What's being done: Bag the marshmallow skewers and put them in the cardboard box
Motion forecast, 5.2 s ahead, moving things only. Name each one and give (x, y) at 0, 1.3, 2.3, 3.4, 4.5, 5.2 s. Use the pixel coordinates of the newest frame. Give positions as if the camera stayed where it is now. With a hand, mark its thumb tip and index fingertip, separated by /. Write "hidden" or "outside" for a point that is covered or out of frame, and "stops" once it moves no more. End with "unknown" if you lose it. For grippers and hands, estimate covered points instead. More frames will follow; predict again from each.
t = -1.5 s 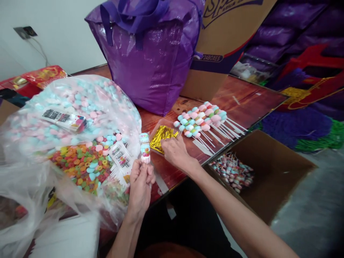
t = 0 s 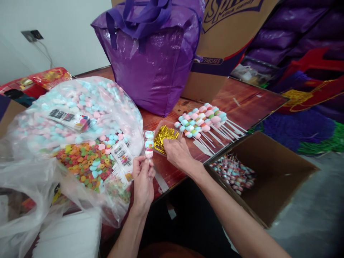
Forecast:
bagged marshmallow skewer: (149, 145) (179, 153) (187, 155) (207, 169) hidden hidden
gold twist tie: hidden (174, 172) (186, 177) hidden hidden hidden
clear printed candy bag: hidden hidden hidden hidden (165, 171) (180, 174)
stack of printed candy bags: (124, 159) (124, 159) (124, 159) (124, 159) (124, 159) (134, 160)
left hand: (151, 158)/(147, 160) (177, 169)/(170, 174) (187, 172)/(182, 171) unknown
right hand: (168, 146)/(164, 145) (179, 170)/(181, 177) (190, 179)/(180, 173) (221, 199)/(217, 210) (170, 174)/(170, 175) (191, 180)/(190, 182)

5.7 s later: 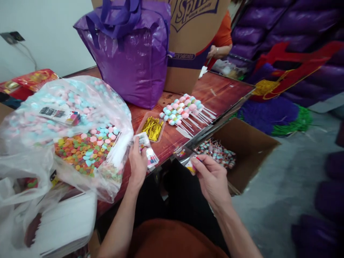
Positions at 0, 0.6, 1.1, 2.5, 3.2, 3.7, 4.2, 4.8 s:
clear printed candy bag: (187, 161) (177, 169) (174, 160) (152, 135) (160, 143) (161, 145) (161, 141) (164, 141)
pastel marshmallow skewer: hidden hidden hidden (181, 134) (179, 153) (178, 152) (175, 152) (171, 148)
left hand: (144, 148)/(140, 136) (171, 166)/(180, 166) (167, 153)/(169, 162) (142, 131)/(143, 134) (153, 134)/(153, 137) (151, 137)/(152, 141) (166, 140)/(164, 141) (172, 143)/(173, 144)
right hand: (192, 158)/(191, 160) (184, 169)/(184, 173) (186, 158)/(189, 174) (195, 145)/(193, 148) (198, 161)/(196, 167) (196, 160)/(193, 168) (190, 161)/(187, 167) (183, 158)/(181, 167)

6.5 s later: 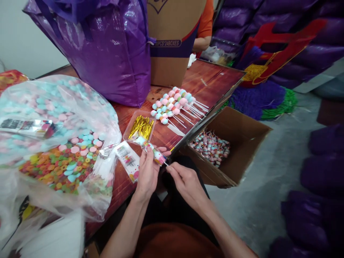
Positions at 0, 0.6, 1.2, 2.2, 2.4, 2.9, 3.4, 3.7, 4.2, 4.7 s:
clear printed candy bag: (153, 151) (148, 147) (109, 147) (134, 139) (142, 138) (152, 137) (152, 142) (160, 142) (150, 139) (162, 137)
pastel marshmallow skewer: (155, 154) (148, 147) (109, 147) (134, 139) (142, 138) (152, 138) (152, 143) (160, 143) (150, 140) (162, 138)
gold twist tie: hidden hidden hidden (139, 157) (148, 154) (147, 153) (152, 161) (155, 159) (156, 154) (163, 152)
left hand: (153, 146)/(157, 148) (159, 154)/(164, 154) (121, 157)/(124, 161) (134, 152)/(132, 154) (143, 152)/(141, 154) (150, 152)/(151, 154) (153, 157)/(151, 160) (156, 156)/(158, 156) (153, 154)/(151, 155) (164, 154)/(165, 151)
right hand: (168, 168)/(173, 179) (160, 167)/(167, 182) (136, 142)/(137, 150) (139, 145)/(143, 146) (149, 149)/(151, 144) (153, 153)/(153, 157) (153, 158)/(157, 162) (156, 156)/(158, 159) (162, 159)/(150, 156) (168, 155)/(163, 159)

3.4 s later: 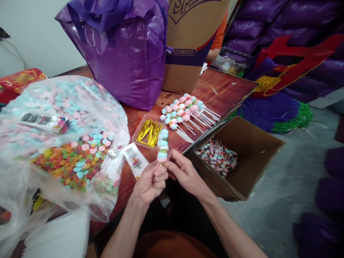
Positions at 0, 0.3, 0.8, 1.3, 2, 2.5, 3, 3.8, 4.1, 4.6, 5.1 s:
clear printed candy bag: (163, 146) (171, 147) (161, 143) (174, 142) (186, 158) hidden hidden hidden hidden hidden hidden
pastel marshmallow skewer: (163, 147) (170, 148) (161, 144) (174, 143) (186, 159) hidden hidden hidden hidden hidden hidden
gold twist tie: (161, 166) (165, 163) (166, 159) (174, 157) hidden hidden hidden hidden hidden hidden hidden
clear printed candy bag: hidden hidden hidden hidden hidden (134, 160) (168, 160) (164, 155) (158, 149) (156, 148) (155, 144)
pastel marshmallow skewer: hidden hidden hidden hidden hidden hidden hidden (169, 120) (169, 120) (185, 130) (180, 143)
left hand: (163, 162)/(160, 165) (166, 161)/(167, 161) (164, 158)/(160, 159) (176, 159)/(175, 157) (191, 174)/(189, 179) (138, 161)/(138, 166) (159, 163)/(161, 175) (162, 151)/(159, 159) (152, 147)/(150, 152) (148, 146)/(146, 148) (148, 143)/(144, 146)
right hand: (163, 162)/(167, 167) (165, 160)/(168, 164) (172, 165)/(161, 160) (179, 161)/(173, 165) (191, 184)/(188, 188) (194, 166)/(191, 165) (166, 161)/(169, 166) (179, 151)/(179, 166) (180, 131)/(179, 134) (197, 143)/(193, 146) (194, 155)/(189, 159)

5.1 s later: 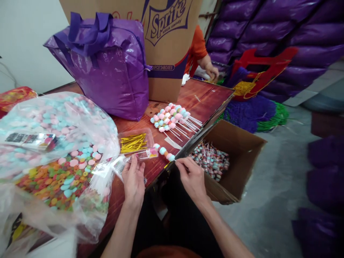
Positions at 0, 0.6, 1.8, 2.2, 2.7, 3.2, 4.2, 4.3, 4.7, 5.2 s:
clear printed candy bag: (143, 154) (143, 154) (146, 164) (148, 163) (146, 159) stops
pastel marshmallow skewer: (164, 152) (170, 158) (162, 171) (160, 171) (158, 168) (161, 170) (151, 164) (150, 164) (147, 163) (146, 161)
left hand: (136, 154)/(133, 157) (137, 153)/(135, 155) (139, 156)/(141, 159) (151, 159)/(152, 159) (154, 159)/(153, 159) (149, 159)/(152, 161) (153, 159)/(154, 162) (150, 158)/(151, 159) (152, 160)/(155, 164) (154, 164)/(157, 164)
right hand: (180, 161)/(176, 166) (187, 171)/(184, 175) (181, 179)/(180, 187) (176, 182)/(175, 190) (173, 180)/(172, 188) (177, 178)/(176, 187) (164, 174)/(164, 183) (163, 176)/(164, 186) (164, 182)/(165, 191) (162, 183)/(164, 195)

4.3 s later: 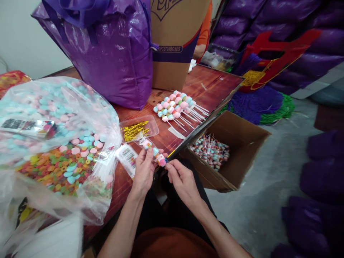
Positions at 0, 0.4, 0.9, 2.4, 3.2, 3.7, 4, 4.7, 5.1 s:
clear printed candy bag: (152, 149) (150, 149) (151, 148) (118, 147) (122, 144) (144, 145) (148, 144) (151, 148) (161, 149)
pastel marshmallow skewer: (155, 153) (152, 151) (152, 149) (118, 147) (122, 145) (144, 145) (148, 145) (151, 149) (161, 150)
gold twist tie: hidden hidden hidden hidden hidden (143, 163) (146, 162) (152, 165) (156, 167)
left hand: (154, 147)/(155, 148) (156, 149)/(159, 153) (158, 152)/(161, 153) (123, 158)/(122, 168) (126, 157)/(127, 158) (141, 162)/(139, 163) (146, 165)/(145, 163) (152, 163)/(151, 167) (155, 164)/(156, 163)
right hand: (167, 164)/(168, 175) (168, 171)/(169, 180) (166, 172)/(167, 182) (145, 125)/(143, 125) (147, 128)/(144, 131) (140, 161)/(147, 168) (147, 162)/(152, 170) (155, 165)/(156, 171) (157, 164)/(161, 171)

